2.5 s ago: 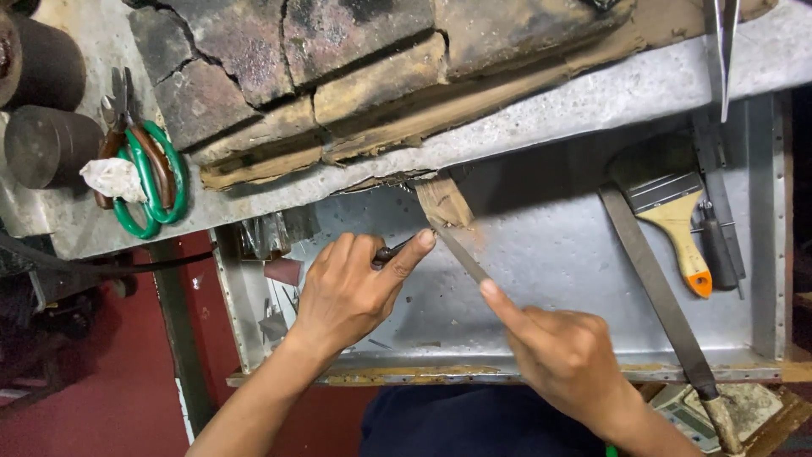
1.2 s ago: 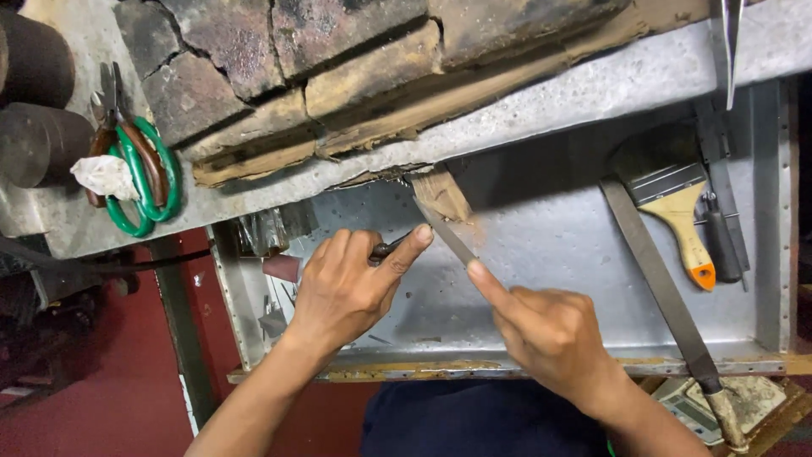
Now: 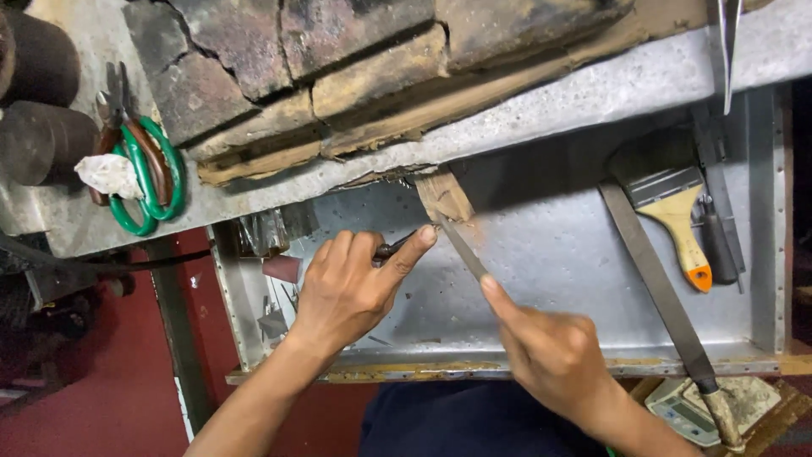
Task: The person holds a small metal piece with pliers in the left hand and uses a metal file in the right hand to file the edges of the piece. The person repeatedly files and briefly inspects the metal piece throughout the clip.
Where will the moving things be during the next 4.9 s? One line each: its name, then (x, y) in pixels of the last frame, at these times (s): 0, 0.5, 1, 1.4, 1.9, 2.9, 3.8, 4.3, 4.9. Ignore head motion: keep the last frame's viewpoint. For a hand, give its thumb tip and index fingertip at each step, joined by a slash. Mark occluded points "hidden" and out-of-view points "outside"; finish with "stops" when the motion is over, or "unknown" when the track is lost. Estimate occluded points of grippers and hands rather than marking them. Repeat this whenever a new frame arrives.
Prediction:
pointed metal hand file: (471, 260) (461, 251) (465, 254) (454, 239) (478, 264) (517, 281) (504, 229) (508, 232) (495, 252)
red-handled pliers: (383, 253) (382, 252) (383, 252) (383, 250) (382, 253) (428, 387) (416, 293) (416, 286) (402, 239)
small metal piece: (438, 227) (435, 227) (436, 227) (434, 225) (437, 226) (499, 370) (488, 285) (493, 279) (456, 217)
left hand: (366, 248)/(426, 237) (380, 248)/(424, 238) (373, 249)/(426, 237) (383, 250)/(424, 235) (380, 249)/(424, 238) (410, 410)/(475, 378) (423, 313)/(462, 278) (414, 306)/(462, 270) (400, 244)/(444, 229)
right hand: (511, 309)/(491, 284) (512, 294)/(483, 274) (517, 300)/(487, 278) (505, 286)/(477, 264) (524, 310)/(501, 288) (501, 352)/(495, 352) (500, 289)/(493, 280) (499, 275)/(487, 272) (527, 300)/(516, 284)

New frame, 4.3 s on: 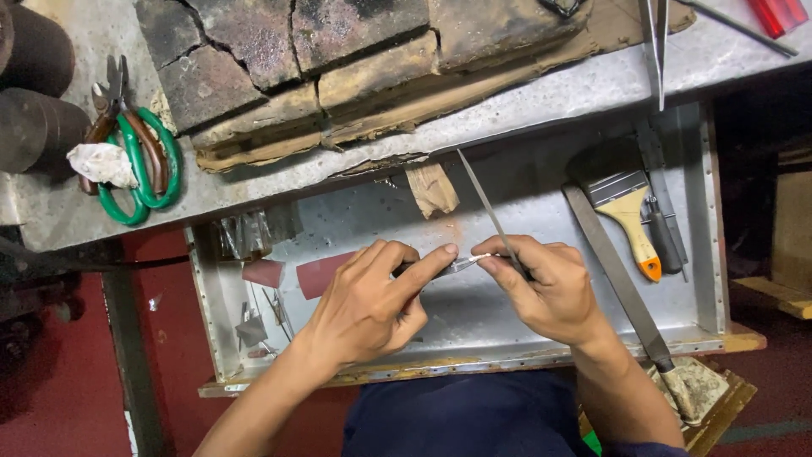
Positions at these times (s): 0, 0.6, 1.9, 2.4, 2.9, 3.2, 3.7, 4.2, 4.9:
pointed metal hand file: (491, 215) (478, 239) (461, 219) (478, 244) (464, 226) (461, 220) (481, 247) (468, 230) (482, 250)
red-handled pliers: (409, 268) (393, 229) stops
small metal piece: (478, 258) (442, 208) stops
left hand: (406, 289)/(451, 250) (389, 237)/(433, 216) (385, 234)/(433, 212) (380, 230)/(431, 215) (395, 230)/(433, 213) stops
right hand: (484, 253)/(474, 251) (507, 283)/(498, 264) (496, 261)/(474, 242) (515, 288)/(491, 268) (495, 266)/(476, 247) (495, 261)/(474, 243) (510, 289)/(491, 271) (508, 273)/(480, 251) (522, 290)/(495, 272)

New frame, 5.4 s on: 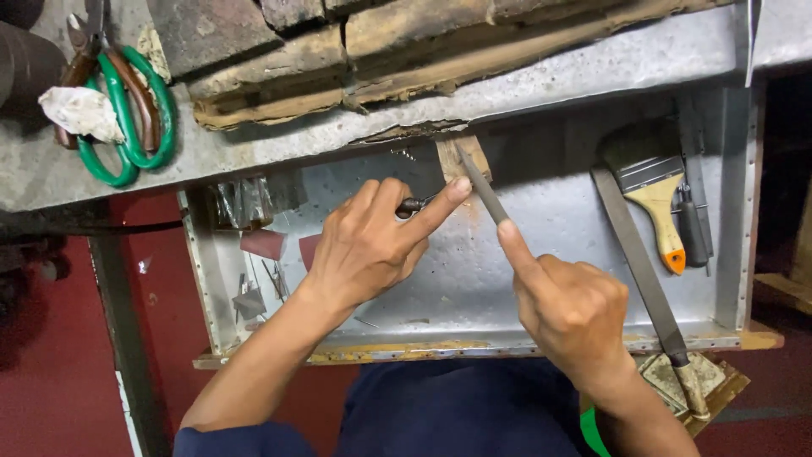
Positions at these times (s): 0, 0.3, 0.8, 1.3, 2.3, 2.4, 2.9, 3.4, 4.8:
pointed metal hand file: (492, 204) (492, 204) (510, 228) (502, 217) (514, 233) (499, 215) (511, 229) (490, 202) (507, 227)
right hand: (544, 258)/(507, 229) (540, 256)/(506, 229) (556, 274)/(525, 254) (547, 264)/(516, 241) (567, 281)/(528, 257) (541, 265)/(512, 240) (553, 275)/(524, 254) (535, 250)/(502, 228) (544, 277)/(522, 253)

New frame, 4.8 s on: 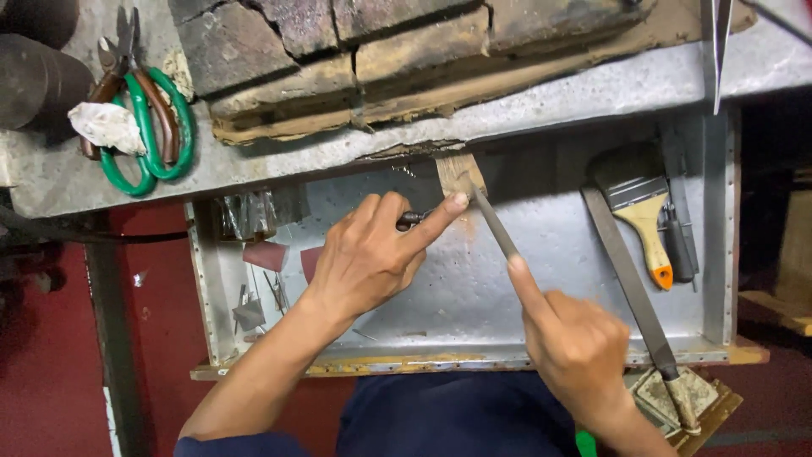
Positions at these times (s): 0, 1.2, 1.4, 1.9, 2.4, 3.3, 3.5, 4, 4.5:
pointed metal hand file: (502, 239) (485, 215) (496, 233) (547, 222) (573, 226) (571, 306) (571, 316) (557, 324) (564, 281)
red-handled pliers: (409, 220) (409, 218) (408, 220) (437, 288) (440, 319) (450, 318) (450, 325) (434, 351) (437, 361)
small metal piece: (469, 197) (467, 195) (469, 196) (519, 274) (530, 266) (521, 286) (518, 290) (512, 326) (505, 318)
left hand: (401, 231)/(460, 202) (402, 229)/(458, 202) (399, 227)/(458, 203) (443, 307)/(501, 281) (423, 339)/(474, 283) (437, 340)/(486, 283) (438, 346)/(492, 290) (413, 381)/(482, 328) (420, 388)/(484, 338)
right hand: (538, 287)/(516, 263) (532, 266)/(497, 239) (534, 283)/(507, 258) (543, 289)/(517, 259) (544, 274)/(526, 275) (511, 297)/(530, 286) (508, 301)/(526, 294) (497, 338)/(515, 308) (494, 329)/(511, 302)

